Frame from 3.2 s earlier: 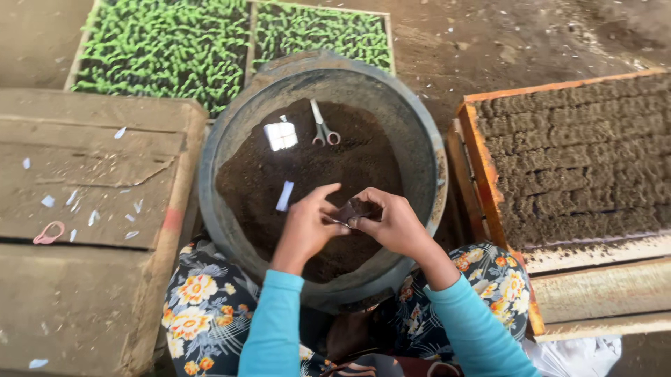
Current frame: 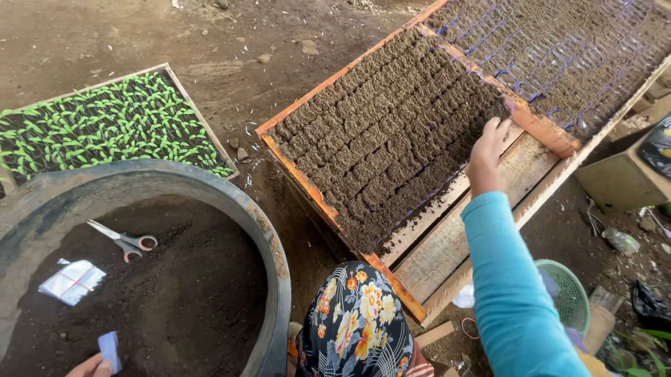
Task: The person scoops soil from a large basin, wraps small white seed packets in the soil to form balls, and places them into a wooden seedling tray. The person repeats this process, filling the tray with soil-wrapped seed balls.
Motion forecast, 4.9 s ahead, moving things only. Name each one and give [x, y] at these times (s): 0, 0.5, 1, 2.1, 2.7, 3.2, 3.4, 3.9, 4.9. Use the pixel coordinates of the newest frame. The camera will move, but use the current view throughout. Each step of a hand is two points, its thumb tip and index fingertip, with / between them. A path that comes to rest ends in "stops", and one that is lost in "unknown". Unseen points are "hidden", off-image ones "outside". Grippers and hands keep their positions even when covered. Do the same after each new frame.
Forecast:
small purple plastic seedling bag: hidden hidden hidden outside outside outside outside outside [122, 372]
small purple plastic seedling bag: hidden hidden hidden [91, 376] [171, 339] [175, 336] [176, 335] [174, 336] [182, 317]
right hand: [494, 118]/[507, 120] [427, 185]/[447, 188] [407, 223]/[420, 219] outside [192, 332]/[189, 326] [198, 331]/[195, 325] [199, 330]/[195, 325] [199, 331]/[194, 325] [197, 325]/[190, 298]

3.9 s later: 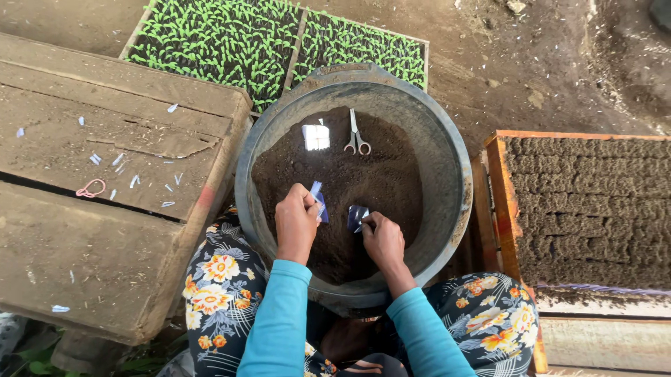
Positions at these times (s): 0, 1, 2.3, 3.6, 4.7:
small purple plastic seedling bag: [320, 208] [321, 211] [323, 209] [333, 222] [342, 232]
small purple plastic seedling bag: [356, 218] [377, 210] [373, 217] [383, 222] [383, 222]
left hand: [316, 206]/[312, 206] [316, 210]/[318, 199] [323, 211]/[325, 200] [332, 231]/[331, 219] [340, 236]/[342, 222]
right hand: [366, 229]/[364, 223] [375, 223]/[381, 204] [370, 232]/[366, 228] [366, 203]/[361, 208] [352, 241]/[345, 238]

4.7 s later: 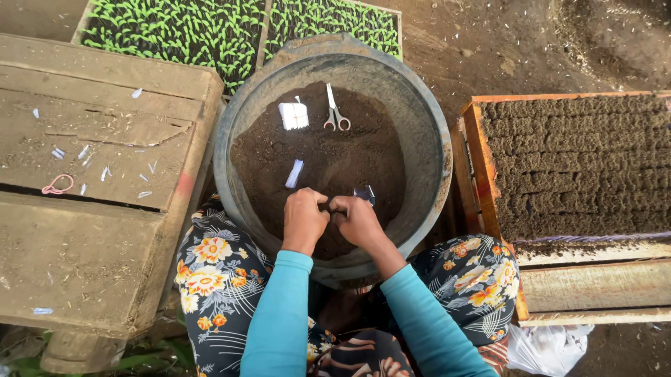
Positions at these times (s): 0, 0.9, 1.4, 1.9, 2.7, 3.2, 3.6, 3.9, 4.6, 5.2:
small purple plastic seedling bag: [325, 208] [321, 202] [406, 201] outside outside outside outside outside outside outside
left hand: [323, 212]/[324, 198] [325, 215]/[328, 200] [360, 222]/[358, 192] [424, 208]/[427, 189] outside outside outside outside [603, 152]/[602, 144] [441, 151]/[452, 137]
right hand: [335, 217]/[329, 214] [339, 200]/[329, 193] [403, 209]/[405, 194] outside outside outside outside outside outside outside

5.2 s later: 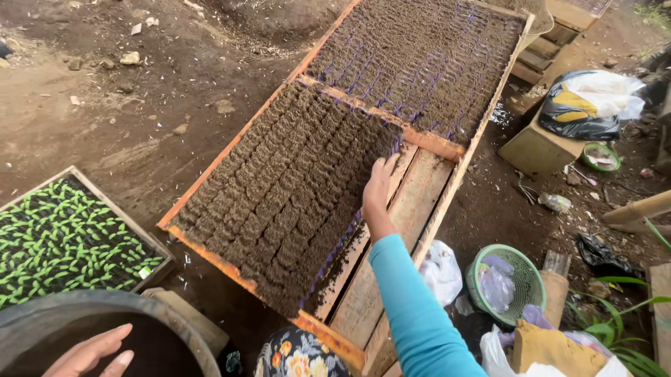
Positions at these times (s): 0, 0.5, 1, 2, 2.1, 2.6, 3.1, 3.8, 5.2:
left hand: [127, 355]/[130, 325] outside unknown
right hand: [382, 160]/[399, 156] [313, 257]/[336, 247] [301, 283]/[302, 292] outside outside outside outside outside outside

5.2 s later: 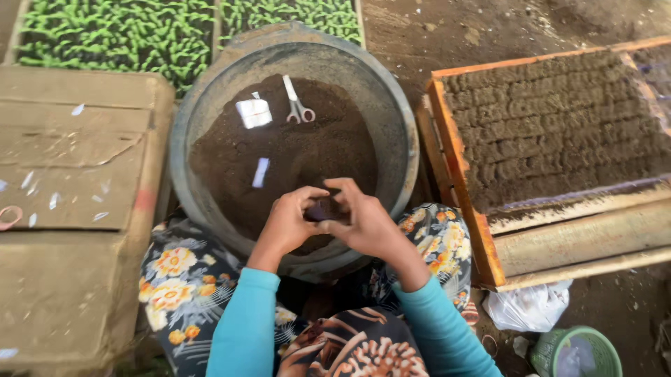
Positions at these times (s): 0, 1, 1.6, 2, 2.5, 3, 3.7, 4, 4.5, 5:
small purple plastic seedling bag: [320, 210] [495, 216] [485, 217] [485, 217] [485, 217] [485, 217] [485, 217] [485, 217] [485, 217] hidden
small purple plastic seedling bag: hidden [248, 175] [270, 175] [294, 202] [293, 206] [297, 202] [307, 198] [306, 206] [322, 203] [516, 208]
left hand: [331, 226]/[329, 193] [250, 178]/[249, 177] [264, 177]/[267, 178] [293, 201]/[294, 202] [287, 204]/[283, 202] [294, 207]/[292, 197] [300, 209]/[297, 195] [293, 209]/[293, 192] [333, 221]/[329, 186] [315, 184]/[311, 160]
right hand: [325, 222]/[324, 190] [502, 232]/[497, 215] [387, 185]/[388, 168] [294, 205]/[291, 195] [327, 162]/[334, 167] [327, 156]/[311, 157] [312, 198]/[302, 197] [314, 207]/[307, 207] [333, 218]/[326, 180] [515, 210]/[522, 210]

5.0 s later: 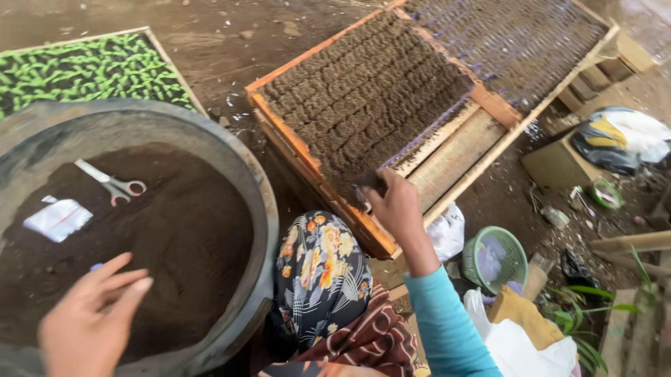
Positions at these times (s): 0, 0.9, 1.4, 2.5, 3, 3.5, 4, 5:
small purple plastic seedling bag: [367, 188] [357, 202] stops
small purple plastic seedling bag: hidden [80, 291] [90, 284] [121, 288] [153, 278] [146, 280] [144, 289] [373, 190]
left hand: [146, 281]/[131, 256] [84, 305]/[67, 292] [95, 293]/[95, 294] [125, 297]/[124, 286] [158, 288]/[150, 275] [157, 291]/[148, 280] [164, 303]/[147, 276] [95, 287]/[91, 283]
right hand: [365, 192]/[370, 189] [257, 210]/[248, 200] [170, 272]/[166, 256] [172, 239]/[189, 237] [143, 215]/[123, 228] [151, 269]/[139, 276] [172, 272]/[157, 281] [380, 199]/[378, 186]

